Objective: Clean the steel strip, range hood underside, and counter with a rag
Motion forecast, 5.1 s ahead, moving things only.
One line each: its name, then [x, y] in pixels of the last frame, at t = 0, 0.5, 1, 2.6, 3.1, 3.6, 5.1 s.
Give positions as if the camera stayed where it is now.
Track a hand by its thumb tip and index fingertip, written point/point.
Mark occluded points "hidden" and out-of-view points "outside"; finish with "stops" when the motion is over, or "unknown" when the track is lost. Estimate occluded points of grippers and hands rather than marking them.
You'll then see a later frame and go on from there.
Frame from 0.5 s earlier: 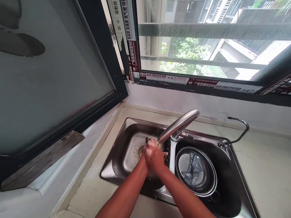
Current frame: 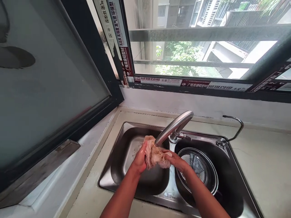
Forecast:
stained pale pink rag: [155, 155] [155, 164] [152, 151] [152, 149] [154, 163] [154, 157] [149, 152]
left hand: [148, 141]/[155, 143] [151, 145]/[155, 151] [148, 150]/[149, 149] unknown
right hand: [163, 154]/[161, 152] [160, 144]/[154, 155] [162, 144]/[160, 138] [143, 152]/[144, 154] [148, 147]/[148, 151] [158, 146]/[157, 150] [146, 149]/[146, 151]

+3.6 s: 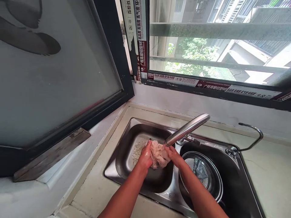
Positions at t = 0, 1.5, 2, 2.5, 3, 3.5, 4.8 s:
stained pale pink rag: [159, 154] [154, 149] [161, 161] [163, 158] [166, 155] stops
round metal drain strainer: [146, 153] [146, 153] [146, 153] [149, 153] hidden hidden [133, 163]
right hand: [163, 145]/[161, 148] [151, 146]/[152, 148] [164, 147]/[169, 155] unknown

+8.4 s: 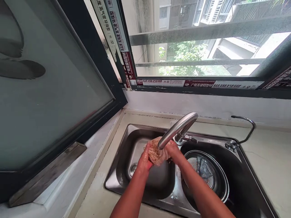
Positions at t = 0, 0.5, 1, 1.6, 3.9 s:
stained pale pink rag: [157, 152] [152, 148] [159, 154] [158, 154] [161, 158]
right hand: [161, 141]/[159, 143] [151, 151]/[151, 147] [156, 143]/[155, 144] [166, 143]/[163, 142] [158, 139]/[157, 144]

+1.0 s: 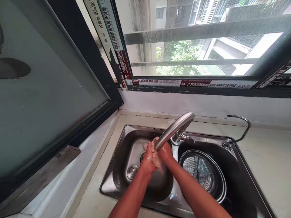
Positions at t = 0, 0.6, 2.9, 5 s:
right hand: [153, 145]/[152, 145] [163, 144]/[160, 143] [155, 140]/[154, 146] unknown

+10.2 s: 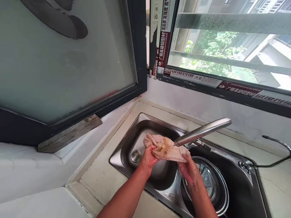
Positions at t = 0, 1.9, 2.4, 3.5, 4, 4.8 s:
stained pale pink rag: [165, 149] [162, 151] [167, 149] [163, 154] [163, 148] [163, 138]
left hand: [156, 146]/[159, 140] [167, 142]/[169, 142] [165, 146]/[163, 145] [164, 139]/[168, 145] unknown
right hand: [182, 154]/[180, 148] [166, 144]/[166, 145] [179, 142]/[175, 139] [167, 136]/[165, 135] unknown

